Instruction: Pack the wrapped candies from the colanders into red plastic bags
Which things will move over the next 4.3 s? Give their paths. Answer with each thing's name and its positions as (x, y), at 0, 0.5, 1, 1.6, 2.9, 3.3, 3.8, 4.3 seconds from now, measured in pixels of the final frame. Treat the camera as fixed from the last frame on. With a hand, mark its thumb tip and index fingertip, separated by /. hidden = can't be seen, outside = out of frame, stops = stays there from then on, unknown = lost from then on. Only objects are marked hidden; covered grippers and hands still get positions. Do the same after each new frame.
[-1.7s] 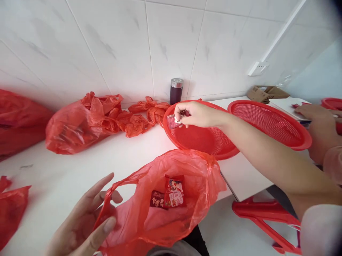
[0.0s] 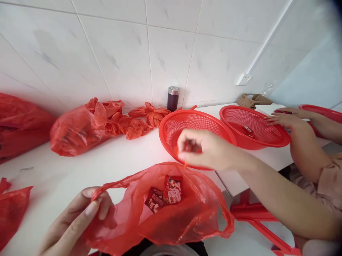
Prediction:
red plastic bag: hidden hidden (116, 230) (107, 199) (114, 188) (121, 184) stops

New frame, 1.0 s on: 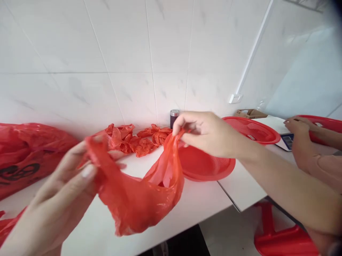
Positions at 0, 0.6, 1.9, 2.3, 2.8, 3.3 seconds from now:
red plastic bag: (144, 199) (132, 194) (127, 200) (132, 199) stops
right hand: (183, 137)/(175, 138) (131, 165)/(133, 166) (150, 172)/(151, 178) (146, 175)/(146, 179) (153, 174)/(151, 177) (150, 173)/(150, 174)

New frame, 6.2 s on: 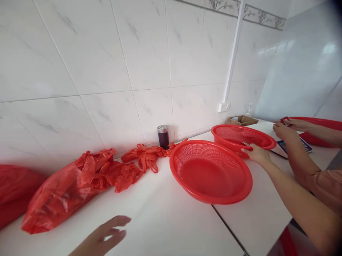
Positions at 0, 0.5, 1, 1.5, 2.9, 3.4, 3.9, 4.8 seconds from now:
red plastic bag: hidden hidden hidden hidden (120, 228) (134, 229) (137, 221) (118, 235)
red plastic colander: (211, 171) (216, 156) (215, 145) stops
red plastic colander: (243, 140) (232, 159) (215, 188) (213, 182) stops
red and gold wrapped candies: hidden hidden (217, 211) (217, 201) stops
left hand: (164, 173)/(168, 174) (193, 174)/(193, 171) (151, 191)/(153, 190) (154, 205)/(156, 206) (114, 229)/(123, 222) (124, 229)/(132, 228) (130, 227)/(134, 215) (106, 246)/(100, 242)

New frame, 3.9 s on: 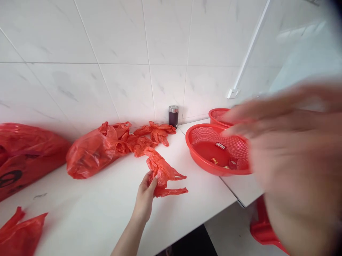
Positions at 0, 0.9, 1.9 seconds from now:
red plastic bag: (160, 173) (151, 177) (147, 194)
left hand: (157, 174)/(156, 170) (143, 183)/(137, 180) (121, 201)/(116, 199)
right hand: (235, 127)/(226, 123) (175, 158)/(174, 166) (176, 182)/(169, 165)

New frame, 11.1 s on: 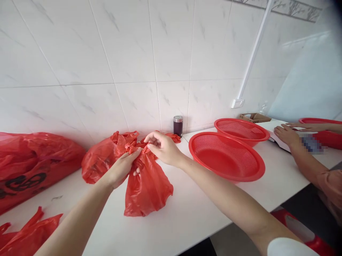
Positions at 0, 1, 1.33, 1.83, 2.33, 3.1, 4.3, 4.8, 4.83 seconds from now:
red plastic bag: (147, 185) (152, 196) (151, 192) (154, 191) (154, 185) (154, 186) outside stops
left hand: (144, 150)/(140, 163) (141, 175)/(148, 165) (124, 198)/(130, 204) (139, 181)/(141, 184) (137, 181)/(139, 179) (130, 183)/(128, 180) (11, 242)/(9, 239) (45, 233)/(39, 216) (46, 232)/(42, 213)
right hand: (149, 148)/(145, 147) (155, 157)/(158, 162) (175, 154)/(176, 161) (164, 168)/(165, 170) (168, 163)/(168, 166) (174, 161)/(172, 163) unknown

